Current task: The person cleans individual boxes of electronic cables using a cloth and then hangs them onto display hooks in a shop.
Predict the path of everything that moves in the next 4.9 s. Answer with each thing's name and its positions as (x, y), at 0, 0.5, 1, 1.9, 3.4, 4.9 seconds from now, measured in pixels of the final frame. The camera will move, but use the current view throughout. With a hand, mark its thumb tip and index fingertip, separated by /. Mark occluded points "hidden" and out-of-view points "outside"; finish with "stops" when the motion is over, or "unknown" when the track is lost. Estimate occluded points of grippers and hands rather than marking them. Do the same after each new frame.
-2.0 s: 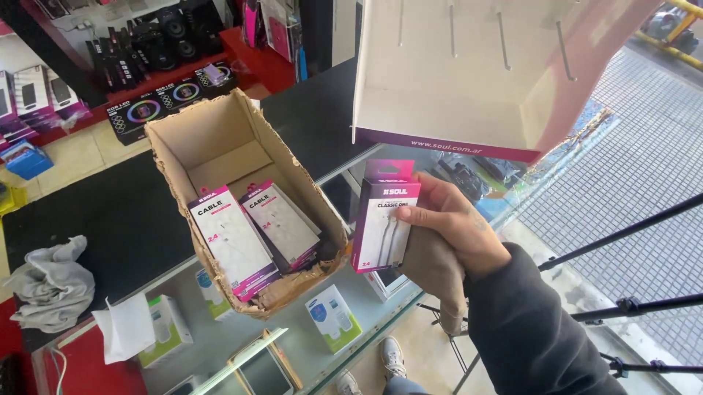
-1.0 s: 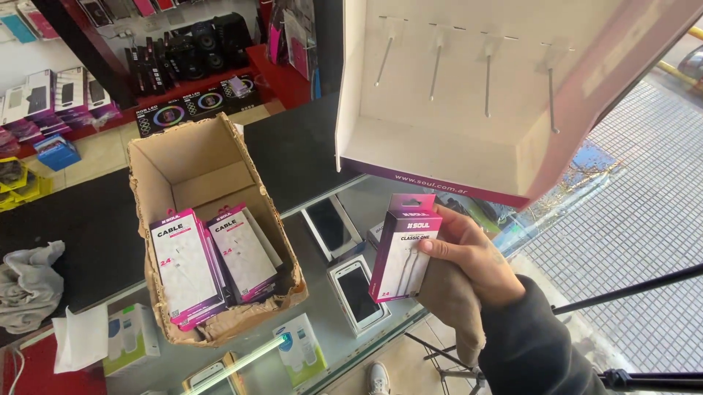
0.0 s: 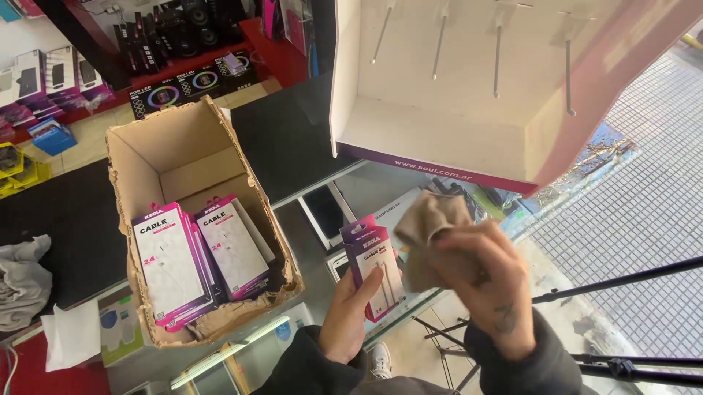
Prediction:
pink and white Classic One cable box: (375, 270) (379, 295) (375, 293) (353, 267) (370, 286) (344, 266)
beige cleaning cloth: (428, 233) (389, 232) (401, 232) (361, 307) (419, 274) (339, 299)
left hand: (379, 269)/(384, 252) (340, 270)/(368, 264) (341, 275)/(368, 282) (326, 263)/(377, 259) (378, 285)/(368, 268) (343, 294)/(350, 268)
right hand: (428, 265)/(430, 241) (394, 257)/(382, 241) (408, 242)/(392, 236) (356, 337)/(338, 315) (415, 237)/(417, 225) (364, 323)/(349, 307)

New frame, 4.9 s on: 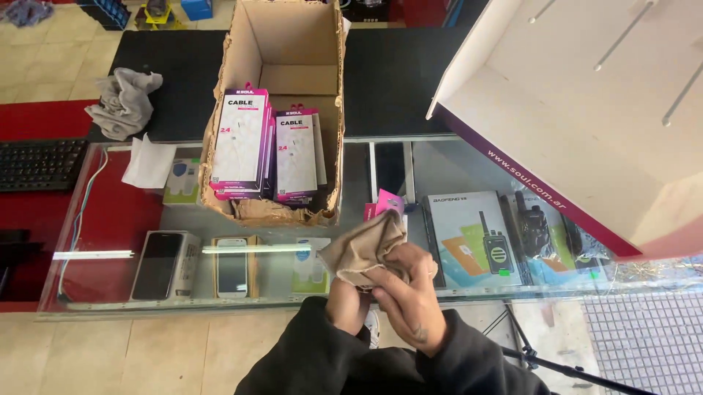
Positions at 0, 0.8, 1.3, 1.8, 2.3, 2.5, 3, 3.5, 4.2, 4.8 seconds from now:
pink and white Classic One cable box: (384, 225) (387, 268) (386, 274) (377, 235) (396, 280) (395, 273) (392, 232) (405, 245) (392, 283) (403, 273)
beige cleaning cloth: (365, 250) (428, 225) (439, 227) (339, 279) (421, 236) (431, 246) (372, 274) (382, 292) (400, 238) (431, 242)
left hand: (371, 249)/(389, 230) (357, 257)/(387, 256) (352, 266)/(391, 261) (362, 251)/(394, 239) (383, 283)/(406, 243) (381, 275)/(406, 247) (378, 241)/(389, 234) (390, 255)/(404, 245) (386, 261)/(414, 249) (385, 265)/(418, 259)
right hand: (376, 283)/(370, 263) (435, 203)/(422, 191) (436, 222)/(440, 205) (348, 310)/(335, 293) (418, 234)/(411, 212) (438, 235)/(443, 219) (379, 306)/(371, 286) (390, 314)/(382, 311) (408, 275)/(401, 243) (442, 243)/(437, 230)

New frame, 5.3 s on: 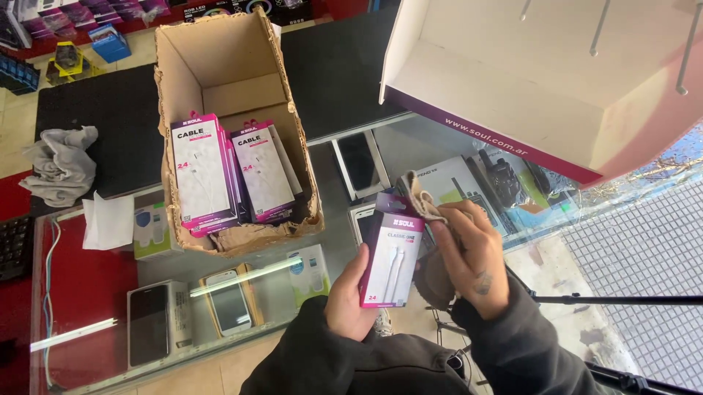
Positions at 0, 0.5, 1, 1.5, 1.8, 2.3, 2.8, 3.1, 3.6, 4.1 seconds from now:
pink and white Classic One cable box: (392, 255) (418, 279) (414, 257) (417, 213) (464, 206) (618, 189) outside outside outside outside
beige cleaning cloth: (428, 225) (462, 251) (440, 262) (428, 301) (497, 294) (659, 302) outside outside outside outside
left hand: (363, 246)/(404, 240) (392, 270)/(429, 273) (412, 271)/(427, 244) (412, 221)/(412, 223) (462, 213)/(459, 210) (619, 203)/(620, 165) outside outside outside outside
right hand: (436, 222)/(430, 212) (442, 225)/(432, 215) (456, 246)/(445, 233) (452, 265)/(439, 242) (513, 265)/(493, 262) (615, 259)/(661, 199) outside outside outside outside

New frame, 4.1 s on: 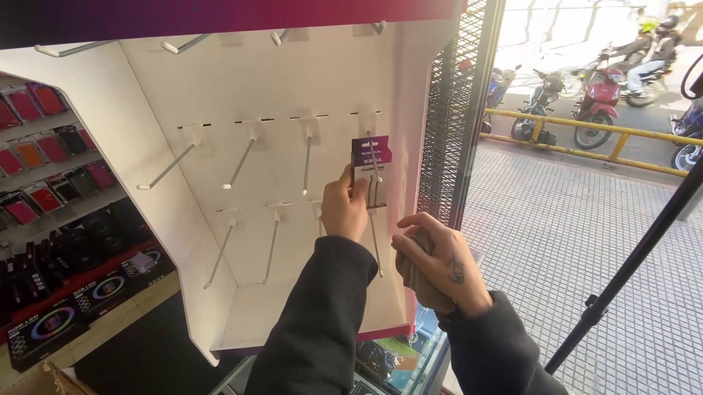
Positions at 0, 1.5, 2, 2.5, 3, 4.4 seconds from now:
beige cleaning cloth: (420, 270) outside outside outside outside outside
left hand: (365, 179)/(353, 164) (342, 385)/(344, 348) outside outside outside outside
right hand: (394, 239)/(397, 224) (362, 383)/(359, 363) outside outside outside outside

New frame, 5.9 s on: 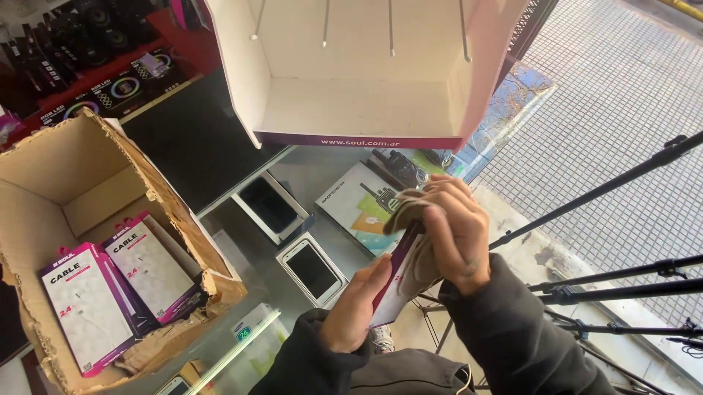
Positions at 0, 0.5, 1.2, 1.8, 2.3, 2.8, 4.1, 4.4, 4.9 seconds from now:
beige cleaning cloth: (417, 239) (407, 234) (355, 241) (362, 196) (360, 265) (365, 246) (384, 247) (375, 231) (345, 285)
pink and white CABLE box with loop: (395, 276) (387, 262) (372, 231) (388, 254) (372, 241) (364, 249) (392, 306) (399, 301) (362, 253)
left hand: (389, 259)/(422, 256) (371, 248)/(415, 244) (361, 240)/(381, 225) (363, 236)/(398, 222) (330, 239)/(383, 229) (358, 243)/(371, 238) (381, 266)/(411, 250) (378, 269)/(411, 249) (335, 247)/(380, 228)
right hand: (418, 213)/(403, 216) (424, 240)/(422, 210) (364, 274)/(356, 239) (373, 219)/(354, 199) (375, 282)/(359, 277) (385, 263)/(371, 243) (397, 262)/(384, 245) (392, 246)/(374, 223) (377, 298)/(362, 287)

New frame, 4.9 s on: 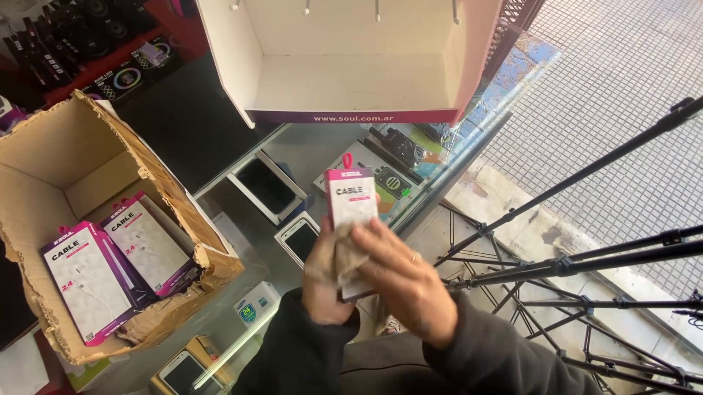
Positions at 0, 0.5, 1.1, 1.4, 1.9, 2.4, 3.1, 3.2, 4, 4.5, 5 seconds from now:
beige cleaning cloth: (335, 258) (325, 286) (375, 351) (401, 311) (440, 315) (484, 176) (457, 129) (457, 128) (460, 113) (458, 102) (449, 103)
pink and white CABLE box with loop: (355, 228) (344, 229) (345, 258) (330, 261) (415, 267) (462, 127) (438, 88) (438, 88) (439, 26) (439, 11) (446, 15)
left hand: (326, 222)/(371, 203) (304, 219)/(361, 199) (353, 263)/(345, 231) (349, 273)/(343, 232) (436, 279)/(430, 203) (442, 136)/(453, 109) (419, 93)/(423, 75) (418, 90)/(422, 72) (422, 28)/(425, 21) (423, 14)/(425, 8) (430, 29)/(420, 5)
right hand: (368, 270)/(352, 259) (353, 293)/(337, 286) (380, 275)/(358, 259) (411, 279)/(387, 267) (411, 280)/(400, 237) (480, 126)/(463, 131) (458, 89)/(449, 97) (457, 89)/(448, 95) (462, 84)/(458, 85) (463, 77)/(457, 86) (461, 79)/(456, 91)

